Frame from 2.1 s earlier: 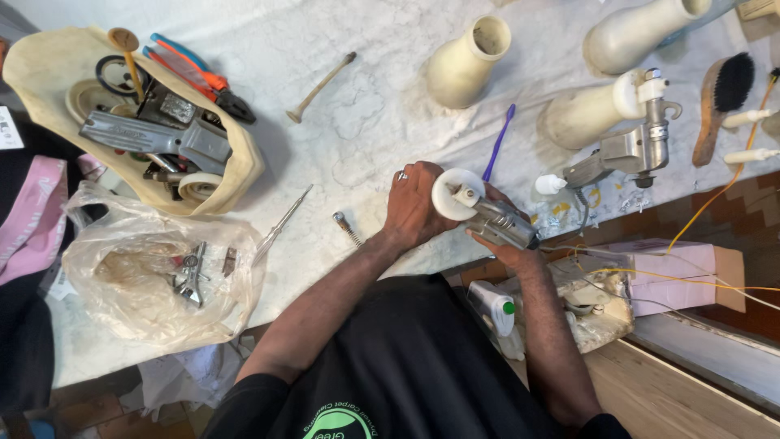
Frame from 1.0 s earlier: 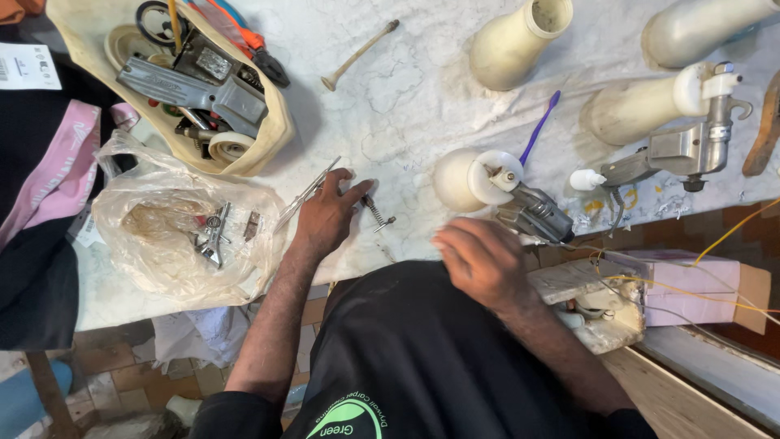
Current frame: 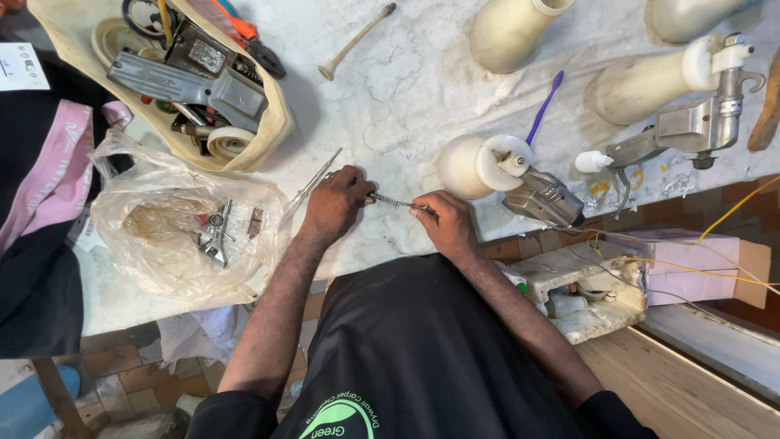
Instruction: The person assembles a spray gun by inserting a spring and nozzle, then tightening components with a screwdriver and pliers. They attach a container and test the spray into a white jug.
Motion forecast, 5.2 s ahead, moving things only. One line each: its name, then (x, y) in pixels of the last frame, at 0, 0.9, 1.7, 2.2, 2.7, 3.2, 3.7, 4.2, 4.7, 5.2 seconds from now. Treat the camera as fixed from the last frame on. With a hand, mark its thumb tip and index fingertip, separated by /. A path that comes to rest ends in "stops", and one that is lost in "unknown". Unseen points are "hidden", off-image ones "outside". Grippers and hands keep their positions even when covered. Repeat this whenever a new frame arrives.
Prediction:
grey metal spray gun with white cap: (535, 193) (535, 193) (535, 193) (535, 193) (535, 193) (540, 189) (525, 186) stops
metal nozzle with spring: (383, 199) (410, 192) (428, 191) (421, 195) (431, 198) (463, 135) (486, 141) (503, 145) (500, 147) (506, 140)
left hand: (369, 199)/(374, 187) (391, 199)/(396, 185) (414, 189)/(417, 166) (401, 189)/(419, 176) (416, 197)/(426, 192) (446, 133)/(454, 130) (480, 142)/(487, 138) (497, 141)/(512, 141) (497, 144)/(499, 146) (501, 140)/(499, 136)
right hand: (412, 211)/(417, 202) (447, 196)/(446, 187) (454, 209)/(457, 199) (448, 211)/(455, 201) (456, 210)/(465, 196) (541, 204)/(586, 173) (517, 192)/(546, 140) (529, 175)/(544, 141) (530, 167)/(544, 134) (529, 163)/(545, 128)

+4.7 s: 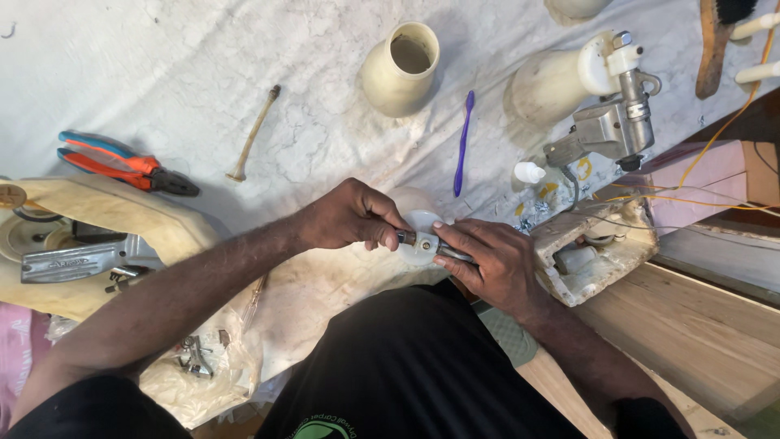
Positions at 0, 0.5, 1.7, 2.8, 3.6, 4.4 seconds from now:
grey metal spray gun with white cap: (446, 250) (446, 249) (447, 249) (514, 262) (484, 274) (467, 269)
cream plastic spray container: (412, 210) (412, 210) (411, 202) (351, 170) (349, 182) (349, 182)
left hand: (395, 245)/(405, 236) (394, 249)/(396, 234) (444, 266)/(411, 196) (373, 221)/(336, 164) (409, 266)/(407, 242) (370, 267)/(368, 247)
right hand: (434, 261)/(437, 226) (432, 256)/(436, 219) (438, 268)/(449, 211) (539, 274)/(507, 191) (491, 257)/(455, 246) (460, 262)/(436, 212)

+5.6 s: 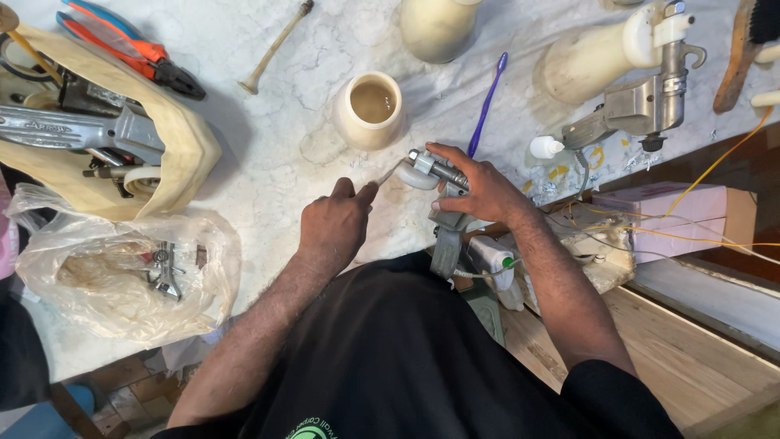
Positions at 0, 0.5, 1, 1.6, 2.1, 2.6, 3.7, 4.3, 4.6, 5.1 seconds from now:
grey metal spray gun with white cap: (448, 205) (448, 206) (453, 207) (454, 207) (455, 206) (459, 203) (416, 208) (419, 232) (419, 232) (416, 222)
metal nozzle with spring: (414, 156) (413, 156) (416, 159) (414, 163) (412, 166) (416, 162) (393, 205) (396, 236) (398, 235) (397, 224)
clear-handled screwdriver: (383, 179) (392, 176) (403, 174) (410, 179) (312, 164) (324, 185) stops
left hand: (366, 210)/(373, 185) (369, 205)/(383, 180) (380, 206)/(389, 183) (411, 226)/(403, 187) (310, 201)/(303, 169) (413, 156)/(418, 155) (387, 210)/(395, 200) (395, 250)/(397, 232) (396, 250)/(400, 232) (393, 230)/(396, 226)
right hand: (435, 210)/(429, 145) (431, 210)/(422, 141) (430, 204)/(409, 147) (427, 200)/(410, 148) (429, 210)/(406, 156) (437, 207)/(414, 148) (424, 237)/(414, 191) (421, 253)/(419, 222) (421, 254)/(419, 222) (426, 246)/(410, 204)

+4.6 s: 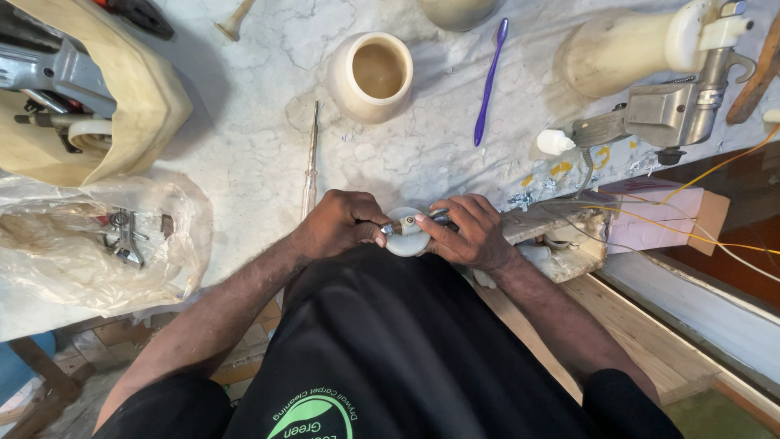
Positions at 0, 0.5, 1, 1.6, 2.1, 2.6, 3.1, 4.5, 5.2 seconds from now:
grey metal spray gun with white cap: (413, 228) (410, 214) (402, 199) (402, 199) (413, 203) (446, 202) (493, 187) (487, 178) (507, 208)
metal nozzle with spring: (390, 228) (389, 211) (383, 198) (386, 195) hidden hidden hidden hidden hidden
left hand: (386, 244)/(392, 224) (384, 218)/(388, 214) (381, 203)/(388, 196) (385, 202)/(388, 200) (394, 190)/(385, 201) (395, 161)/(390, 164) (476, 323)/(479, 197) (504, 206)/(503, 148) (520, 231)/(538, 177)
right hand: (412, 250)/(415, 219) (418, 240)/(406, 195) (419, 227)/(397, 180) (419, 229)/(398, 177) (423, 211)/(385, 180) (430, 190)/(411, 148) (509, 137)/(503, 99) (481, 181)/(513, 137) (544, 187)/(522, 172)

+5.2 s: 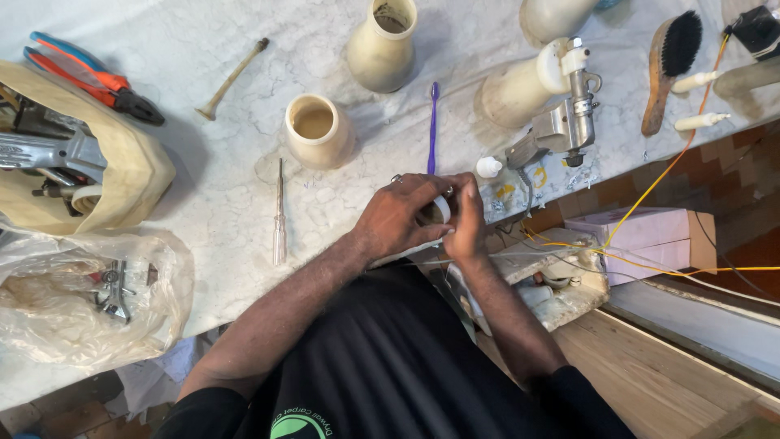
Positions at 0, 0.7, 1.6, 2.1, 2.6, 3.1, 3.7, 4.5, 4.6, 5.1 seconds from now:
grey metal spray gun with white cap: (433, 212) (410, 213) (397, 214) (393, 213) (388, 212) (392, 215) (386, 216) (363, 209) (354, 215) (308, 239)
metal nozzle with spring: hidden hidden hidden hidden hidden hidden hidden (333, 239) (314, 255) (291, 274)
purple toothbrush: (433, 128) (433, 128) (433, 128) (433, 128) (433, 128) (435, 134) (419, 169) stops
left hand: (445, 229)/(447, 179) (392, 283)/(372, 200) (379, 255)/(356, 244) (375, 252)/(353, 239) (373, 252)/(350, 241) (364, 261)/(344, 247) (364, 267)/(344, 252) (369, 225)/(358, 199) (371, 233)/(361, 202) (264, 246)/(243, 219)
right hand: (461, 191)/(444, 183) (472, 167)/(454, 167) (453, 140)/(431, 145) (445, 136)/(423, 145) (434, 134)/(414, 146) (444, 147)/(423, 158) (440, 152)/(410, 169) (317, 248)/(332, 213) (299, 258)/(318, 222) (284, 275)/(320, 214)

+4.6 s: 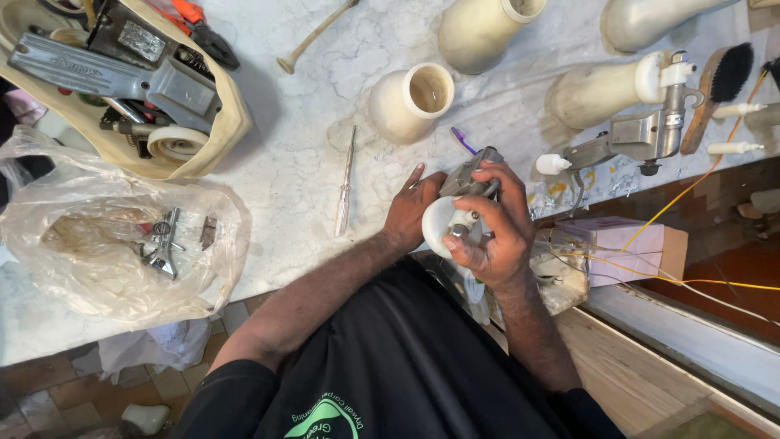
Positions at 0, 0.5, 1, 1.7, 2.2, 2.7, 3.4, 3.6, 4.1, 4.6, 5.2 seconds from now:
grey metal spray gun with white cap: (463, 195) (465, 216) (471, 228) (486, 230) (491, 228) (491, 225) (488, 223) (487, 222) (482, 220) (490, 220) (479, 247)
metal nozzle with spring: (458, 232) (442, 249) (442, 256) (456, 257) (461, 256) (460, 253) (459, 246) (456, 245) (455, 242) (460, 243) hidden
clear-handled screwdriver: (346, 183) (348, 170) (338, 122) (498, 158) (502, 157) (509, 157) (529, 150) (548, 161) (547, 148) (540, 148) (552, 149)
left hand: (449, 215)/(449, 182) (345, 215)/(329, 185) (375, 134)/(366, 111) (578, 211)/(622, 120) (586, 211)/(630, 125) (609, 210)/(655, 119) (620, 203)/(695, 115) (642, 215)/(718, 119) (624, 196)/(717, 108) (613, 194)/(720, 109) (570, 198)/(668, 97)
right hand: (445, 234)/(462, 200) (424, 249)/(492, 193) (421, 252)/(501, 202) (431, 261)/(513, 200) (432, 259)/(518, 200) (431, 256)/(518, 195) (433, 248)/(524, 191) (431, 246)/(520, 189) (431, 244)/(522, 186) stops

